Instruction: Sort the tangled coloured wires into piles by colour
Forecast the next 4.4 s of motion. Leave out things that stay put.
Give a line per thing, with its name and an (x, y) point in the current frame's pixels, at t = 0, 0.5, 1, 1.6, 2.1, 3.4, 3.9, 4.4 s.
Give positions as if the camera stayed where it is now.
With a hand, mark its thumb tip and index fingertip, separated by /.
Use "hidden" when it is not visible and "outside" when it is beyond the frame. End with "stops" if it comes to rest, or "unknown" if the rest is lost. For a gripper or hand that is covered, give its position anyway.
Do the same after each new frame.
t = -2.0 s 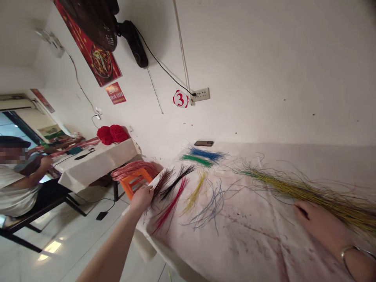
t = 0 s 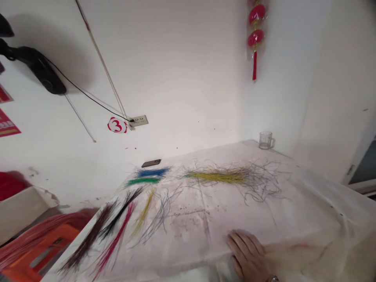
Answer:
right hand: (230, 253)/(226, 239) (235, 250)/(227, 240) (238, 254)/(228, 241) (236, 255)/(229, 239) (237, 254)/(230, 243) (235, 257)/(230, 242) (241, 260)/(234, 242) (240, 264)/(232, 241)

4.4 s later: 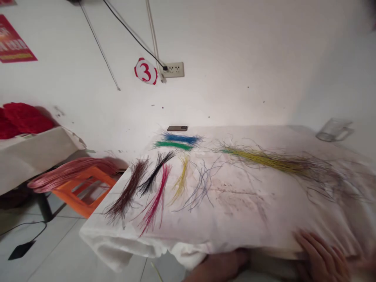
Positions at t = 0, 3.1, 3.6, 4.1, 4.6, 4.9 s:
thin green wire: hidden (252, 163) (283, 172) (279, 186) (291, 193) (280, 192)
right hand: (299, 255)/(300, 235) (255, 159)/(251, 156) (292, 167)/(280, 177) (316, 178)/(308, 186) (305, 181)/(289, 185) (307, 186)/(291, 187)

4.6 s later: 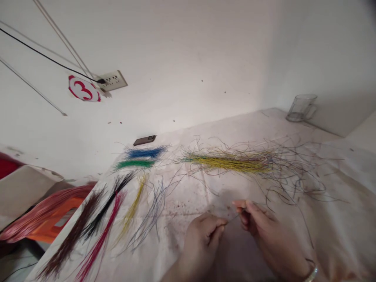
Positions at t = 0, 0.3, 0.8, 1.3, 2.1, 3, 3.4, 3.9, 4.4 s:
thin green wire: (232, 219) (228, 213) (225, 215) stops
thin dark green wire: hidden hidden hidden (246, 179) (223, 219) (229, 227) (220, 216) (232, 233) (232, 233)
left hand: (221, 226)/(230, 227) (205, 221)/(213, 219) (198, 216)/(204, 215) (196, 214)/(198, 209) (220, 226)/(225, 216) (206, 240)/(207, 255) (188, 226)/(192, 227) (193, 221)/(196, 212) (194, 232)/(199, 222)
right hand: (247, 201)/(234, 205) (257, 200)/(246, 200) (260, 192)/(256, 192) (247, 179)/(243, 182) (223, 222)/(219, 233) (256, 206)/(243, 209) (249, 205)/(252, 215) (262, 190)/(264, 190) (262, 191)/(263, 191)

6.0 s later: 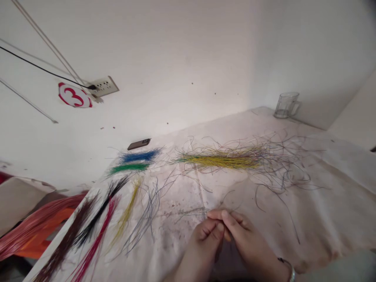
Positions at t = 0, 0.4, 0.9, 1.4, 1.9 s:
thin blue-green wire: (220, 221) (219, 219) (209, 211) (214, 211) hidden
left hand: (223, 223)/(222, 242) (192, 237)/(190, 254) (182, 225)/(183, 227) (198, 221)/(197, 214) (204, 227)/(208, 230)
right hand: (222, 210)/(211, 215) (250, 195)/(236, 193) (236, 212)/(229, 213) (234, 212)/(229, 206) (211, 234)/(205, 220)

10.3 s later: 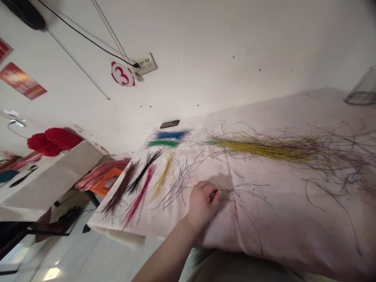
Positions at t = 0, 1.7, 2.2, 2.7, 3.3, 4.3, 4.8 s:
small bunch of green wires: (235, 190) (235, 190) (235, 190) (241, 193) (232, 197) (251, 210) (247, 189)
left hand: (219, 191)/(220, 195) (219, 192)/(220, 195) (219, 191)/(219, 195) (220, 197)/(221, 199) (230, 207)/(228, 200) (234, 212)/(231, 216) (221, 190)/(225, 188)

